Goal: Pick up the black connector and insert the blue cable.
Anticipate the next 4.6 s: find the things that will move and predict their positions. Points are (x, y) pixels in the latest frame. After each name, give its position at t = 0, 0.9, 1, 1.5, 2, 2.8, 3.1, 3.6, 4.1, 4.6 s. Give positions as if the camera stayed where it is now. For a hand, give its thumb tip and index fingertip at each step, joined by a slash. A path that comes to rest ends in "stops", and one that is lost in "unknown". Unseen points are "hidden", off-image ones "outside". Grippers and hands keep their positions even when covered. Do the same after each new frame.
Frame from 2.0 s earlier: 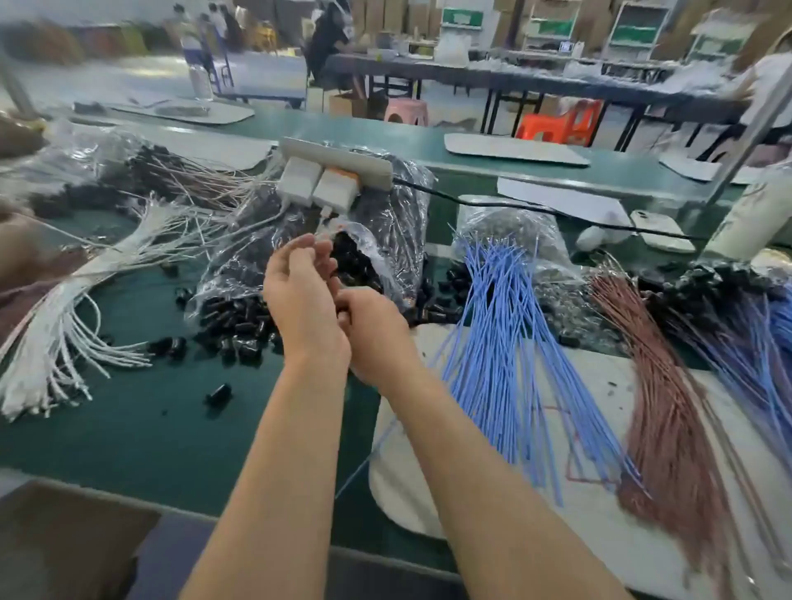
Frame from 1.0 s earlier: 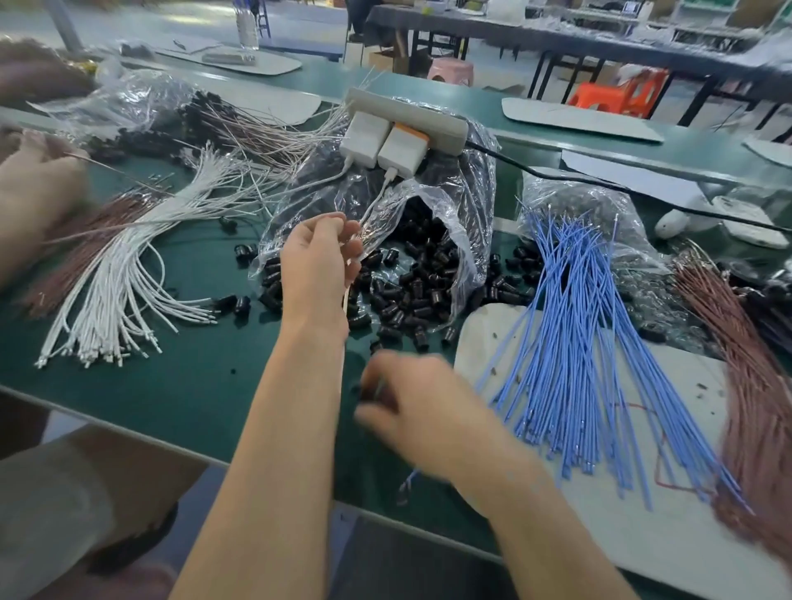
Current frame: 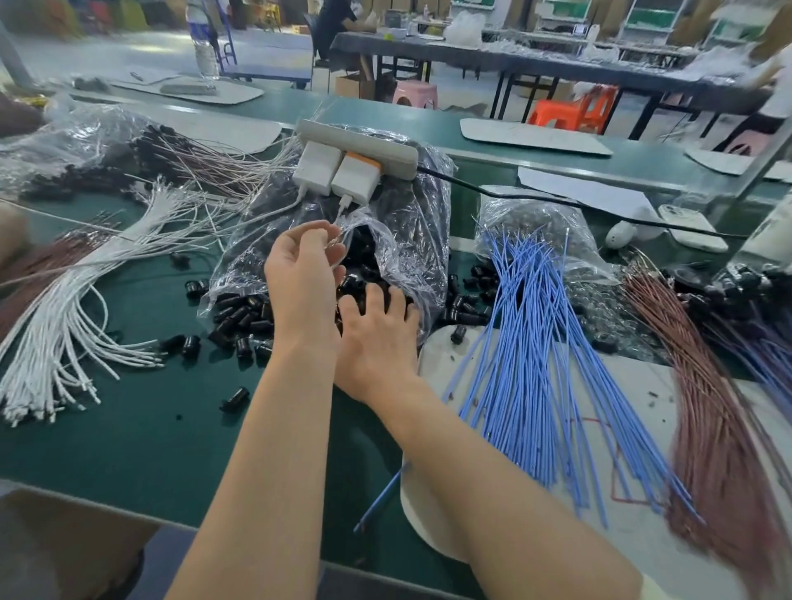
black connector: hidden hidden hidden hidden hidden hidden (543, 275) (511, 275) (530, 287) (514, 286)
blue cable: hidden hidden hidden hidden hidden hidden hidden hidden (622, 372) (617, 295)
handful of black connectors: (369, 289) (387, 276) (458, 229) (471, 290) stops
left hand: (320, 235)/(330, 223) (363, 171)/(357, 166) (374, 202)/(358, 223) (356, 253)/(365, 278) (421, 258)/(394, 307) (469, 249)/(475, 241) (544, 284)/(553, 269) (517, 284)/(511, 274) (530, 297)/(536, 284) (519, 293)/(522, 280)
right hand: (327, 324)/(348, 307) (362, 260)/(371, 283) (432, 205)/(433, 223) (465, 229)/(462, 233) (455, 284)/(462, 284) (468, 296)/(468, 286) (544, 258)/(554, 262) (520, 352)/(551, 370) (565, 317)/(556, 315) (596, 309)/(595, 292)

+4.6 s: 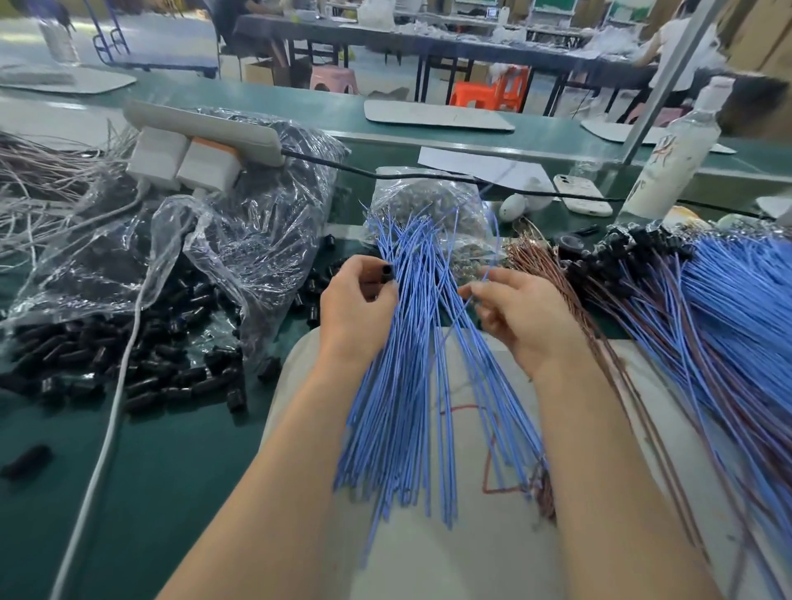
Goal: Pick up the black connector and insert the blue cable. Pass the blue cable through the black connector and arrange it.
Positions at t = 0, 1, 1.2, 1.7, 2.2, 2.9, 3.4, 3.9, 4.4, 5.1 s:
black connector: (386, 272) (388, 271) (381, 255) (401, 276) (457, 291) (393, 236) (409, 270) (465, 239) (441, 198) (408, 247)
blue cable: (490, 270) (509, 246) (498, 263) (484, 267) (454, 270) (469, 223) (486, 168) (480, 173) (433, 283) (436, 374)
left hand: (393, 279)/(393, 265) (394, 276)/(392, 261) (390, 261)/(385, 249) (411, 283)/(403, 277) (456, 292)/(446, 288) (399, 234)/(388, 233) (435, 270)/(428, 264) (475, 256)/(472, 245) (450, 209)/(451, 200) (415, 258)/(412, 246)
right hand: (471, 287)/(471, 269) (518, 275)/(538, 259) (495, 311)/(483, 317) (394, 327)/(422, 340) (469, 272)/(463, 265) (506, 214)/(508, 216) (491, 125)/(487, 123) (503, 126)/(482, 125) (436, 277)/(421, 290) (388, 327)/(390, 327)

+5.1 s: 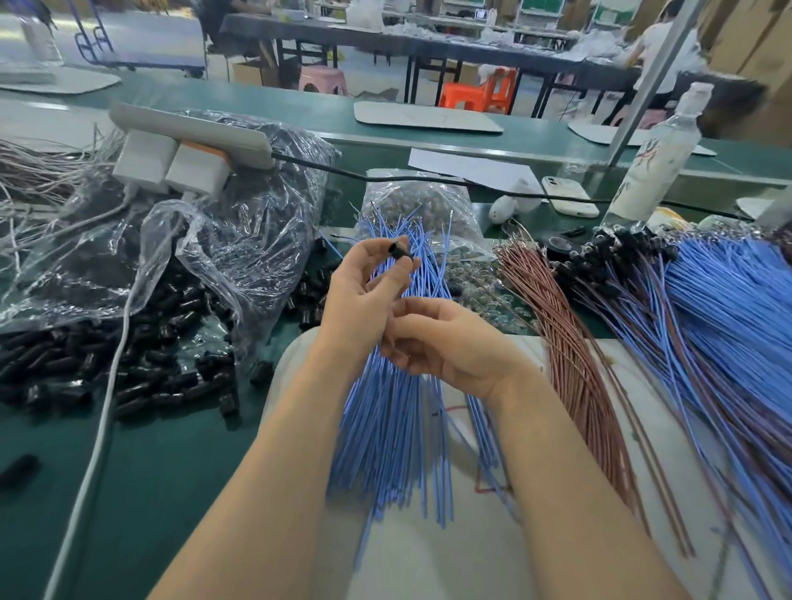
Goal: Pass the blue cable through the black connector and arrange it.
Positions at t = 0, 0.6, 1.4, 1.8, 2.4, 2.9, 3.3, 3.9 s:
black connector: (398, 251) (391, 273) (382, 257) (403, 268) (414, 275) (417, 275) (400, 283) (418, 284)
blue cable: (427, 377) (554, 306) (585, 309) (579, 325) (598, 309) (564, 328) (601, 298) (580, 316)
left hand: (405, 262)/(402, 250) (389, 283)/(389, 265) (390, 264)/(385, 255) (416, 278)/(407, 269) (426, 286)/(419, 279) (429, 289)/(423, 277) (402, 290)/(406, 281) (420, 291)/(421, 278)
right hand: (379, 331)/(382, 331) (462, 244)/(468, 244) (487, 255)/(490, 254) (461, 265)/(466, 264) (470, 269)/(470, 264) (461, 279)/(456, 271) (480, 257)/(476, 253) (453, 268)/(444, 266)

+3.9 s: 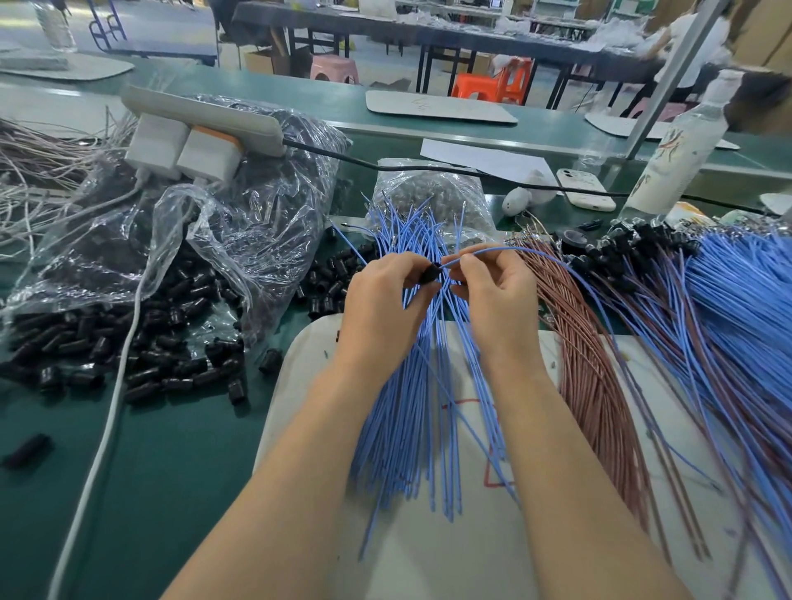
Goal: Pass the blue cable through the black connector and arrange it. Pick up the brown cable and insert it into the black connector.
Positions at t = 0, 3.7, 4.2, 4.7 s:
black connector: (429, 273) (428, 260) (438, 270) (389, 236)
blue cable: (596, 309) (411, 434) (421, 440) (406, 433)
left hand: (432, 281)/(433, 268) (431, 275)/(431, 257) (436, 285)/(448, 264) (398, 250)/(400, 234)

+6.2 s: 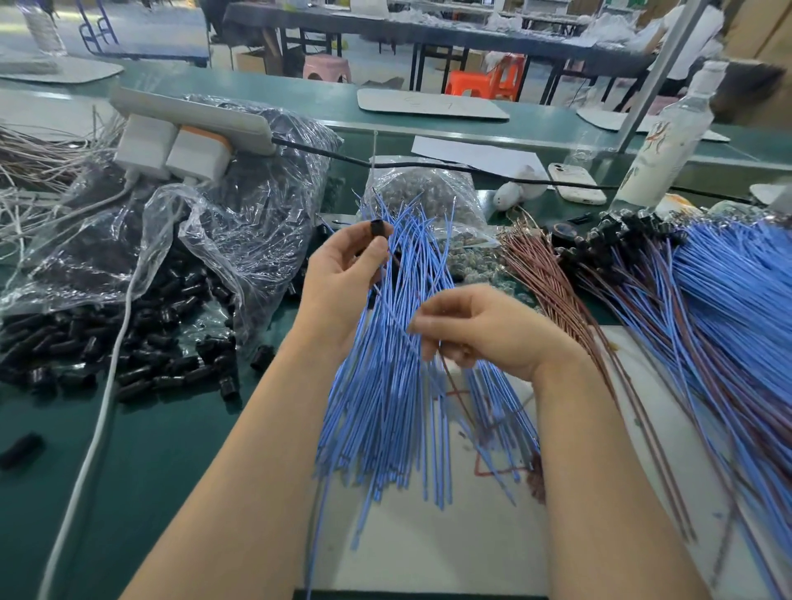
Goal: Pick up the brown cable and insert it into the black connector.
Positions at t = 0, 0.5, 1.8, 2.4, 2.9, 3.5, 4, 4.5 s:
black connector: (377, 229) (402, 262) (418, 266) (426, 261) (435, 251) (350, 241) (398, 241) (402, 243)
blue cable: (334, 421) (343, 444) (335, 450) (334, 451) (335, 455) (356, 324) hidden hidden
brown cable: (445, 365) (595, 202) (575, 211) (574, 206) (573, 230) (322, 422) (381, 412) (386, 418)
left hand: (382, 244)/(390, 229) (398, 272)/(410, 255) (415, 267)/(420, 252) (424, 270)/(427, 251) (434, 257)/(440, 236) (349, 244)/(362, 246) (400, 252)/(400, 247) (403, 252)/(404, 245)
right hand: (414, 323)/(412, 333) (526, 209)/(510, 210) (477, 223)/(463, 230) (468, 231)/(460, 239) (449, 228)/(434, 227) (332, 477)/(318, 483) (392, 288)/(403, 300) (391, 286)/(397, 308)

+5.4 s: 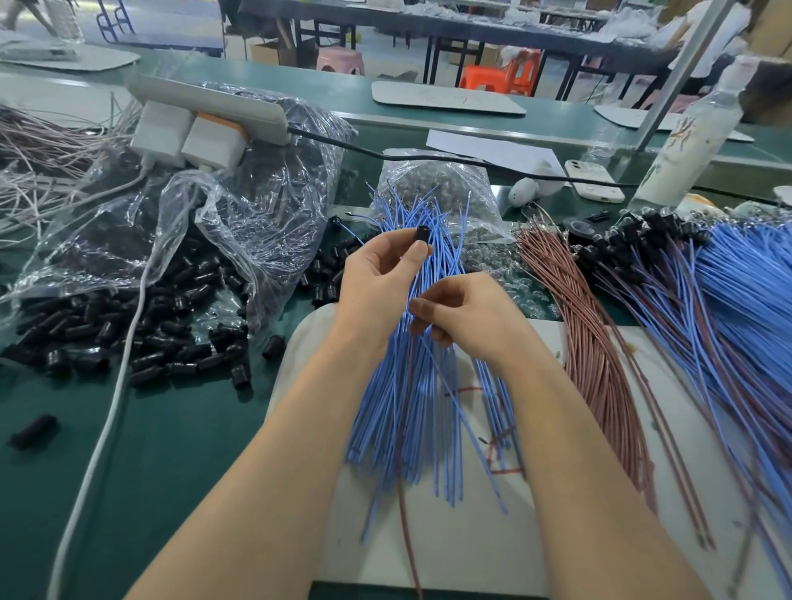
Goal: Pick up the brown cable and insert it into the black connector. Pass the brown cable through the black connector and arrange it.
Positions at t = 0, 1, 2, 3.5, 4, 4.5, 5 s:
black connector: (422, 234) (442, 259) (433, 258) (439, 247) (409, 242) (428, 242) (439, 252)
left hand: (419, 245)/(423, 234) (439, 275)/(451, 258) (423, 276)/(440, 258) (425, 266)/(434, 244) (421, 250)/(420, 240) (436, 254)/(434, 239) (445, 263)/(439, 256)
right hand: (413, 301)/(411, 312) (446, 274)/(436, 271) (429, 264)/(433, 250) (432, 251)/(441, 243) (551, 247)/(541, 243) (423, 276)/(417, 274) (439, 280)/(429, 283)

